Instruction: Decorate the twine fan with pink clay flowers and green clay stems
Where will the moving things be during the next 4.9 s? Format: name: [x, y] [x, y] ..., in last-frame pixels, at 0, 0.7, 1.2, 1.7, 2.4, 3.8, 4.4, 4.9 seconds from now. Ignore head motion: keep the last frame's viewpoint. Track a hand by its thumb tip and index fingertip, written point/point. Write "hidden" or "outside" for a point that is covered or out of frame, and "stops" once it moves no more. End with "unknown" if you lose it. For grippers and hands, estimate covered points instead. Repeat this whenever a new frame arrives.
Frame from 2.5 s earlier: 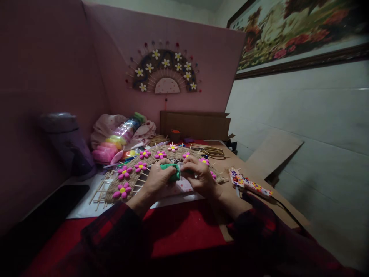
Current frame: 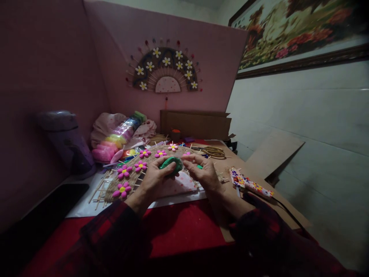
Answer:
small plastic bag of green clay: [173, 164] [171, 167] [169, 164] [169, 164] [171, 169] [176, 172] [178, 173] [178, 175]
small lump of green clay: [199, 167] [194, 173] [198, 169] [196, 171] [194, 172] [201, 165] [198, 166] [198, 166]
right hand: [183, 163]/[181, 161] [179, 173]/[173, 163] [181, 167]/[181, 163] [178, 172]/[178, 165] [178, 173]/[173, 162] [187, 158]/[187, 166] [182, 164]/[185, 166] [182, 164]/[184, 166]

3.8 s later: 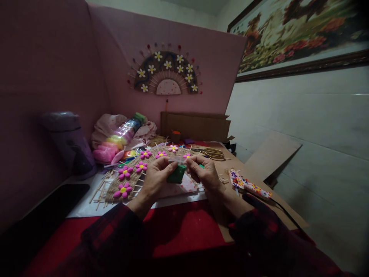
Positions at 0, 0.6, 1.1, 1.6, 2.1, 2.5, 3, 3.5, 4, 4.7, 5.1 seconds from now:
small plastic bag of green clay: [177, 172] [180, 173] [180, 176] [179, 175] [180, 174] [180, 175] [180, 175] [181, 174] [179, 173] [109, 149] [97, 164]
small lump of green clay: [202, 166] [199, 166] [199, 167] [199, 167] [200, 166] [201, 166] [200, 166] [200, 166] [201, 166] [197, 161] [195, 158]
left hand: [180, 163]/[177, 163] [179, 162]/[176, 166] [183, 166]/[177, 165] [184, 169]/[186, 166] [184, 170]/[183, 167] [182, 165]/[181, 165] [182, 166]/[182, 165] [180, 164]/[180, 167] [178, 162]/[177, 166] [111, 139]/[111, 141] [89, 157]/[92, 159]
right hand: [188, 159]/[188, 166] [184, 164]/[186, 167] [183, 164]/[185, 167] [184, 164]/[186, 167] [184, 163]/[187, 168] [185, 163]/[188, 168] [185, 164]/[188, 168] [185, 163]/[187, 167] [186, 161]/[186, 165] [209, 150]/[209, 171] [189, 159]/[188, 157]

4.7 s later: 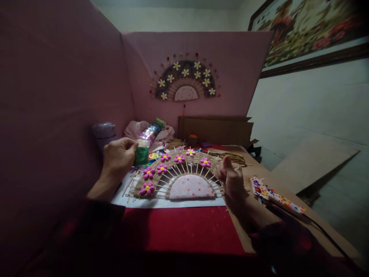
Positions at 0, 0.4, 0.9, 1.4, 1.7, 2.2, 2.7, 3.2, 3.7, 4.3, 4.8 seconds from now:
small plastic bag of green clay: [141, 154] [133, 166] [122, 184] [122, 184] [122, 184] [122, 184] [122, 184] [136, 167] [147, 158] [156, 151] [156, 151]
small lump of green clay: [215, 166] [213, 163] [208, 168] [202, 174] [201, 174] [202, 175] [201, 174] [202, 175] [201, 173] [205, 171] [201, 169]
left hand: [140, 144]/[140, 146] [123, 158]/[125, 160] [206, 165]/[203, 170] [116, 192]/[121, 185] [106, 198]/[112, 191] [108, 187]/[112, 190] [110, 190]/[114, 194] [123, 162]/[124, 161] unknown
right hand: [228, 156]/[228, 176] [207, 164]/[206, 161] [201, 172]/[203, 165] [198, 177]/[201, 174] [197, 178]/[200, 174] [198, 179]/[200, 175] [198, 179]/[200, 175] [198, 178]/[200, 176] [198, 176]/[199, 174] [202, 174]/[202, 165] [202, 171]/[201, 170]

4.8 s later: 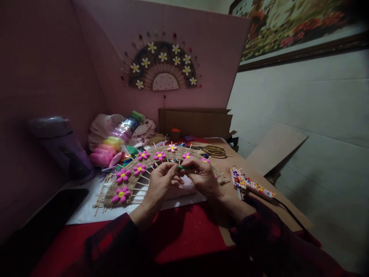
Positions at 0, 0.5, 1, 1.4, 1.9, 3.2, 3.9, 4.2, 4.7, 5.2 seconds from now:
small lump of green clay: [180, 168] [181, 168] [178, 170] [172, 171] [170, 167] [171, 172] [172, 171] [175, 172] [173, 171] [169, 171]
left hand: [181, 166]/[179, 168] [180, 167]/[179, 167] [179, 168]/[183, 162] [175, 165]/[172, 169] [179, 167]/[175, 168] [175, 164]/[175, 169] [173, 163]/[176, 165] [176, 167]/[176, 162] [176, 165]/[176, 166] [175, 166]/[172, 164]
right hand: [182, 170]/[181, 169] [180, 171]/[181, 167] [180, 169]/[177, 162] [180, 169]/[175, 167] [181, 169]/[177, 170] [182, 168]/[179, 169] [182, 168]/[179, 169] [182, 168]/[179, 169] [184, 166]/[180, 168] [177, 157]/[173, 158]

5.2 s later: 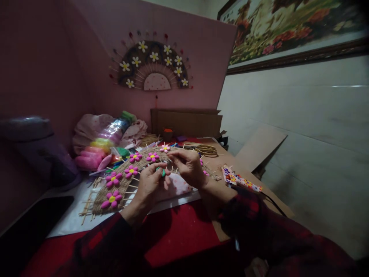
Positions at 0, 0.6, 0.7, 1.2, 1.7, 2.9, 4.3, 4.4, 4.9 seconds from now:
small lump of green clay: [163, 173] [166, 168] [166, 167] [168, 163] [169, 169] [159, 167] [168, 168] stops
left hand: [169, 167]/[166, 165] [168, 164]/[167, 164] [171, 161]/[169, 163] [171, 164]/[171, 156] [171, 160]/[174, 163] [170, 164]/[168, 164] [172, 166]/[173, 163] [170, 162]/[172, 162] [171, 167]/[171, 161]
right hand: [171, 158]/[167, 159] [176, 162]/[172, 163] [177, 162]/[173, 162] [180, 157]/[177, 157] [180, 158]/[177, 157] [179, 159]/[176, 159] stops

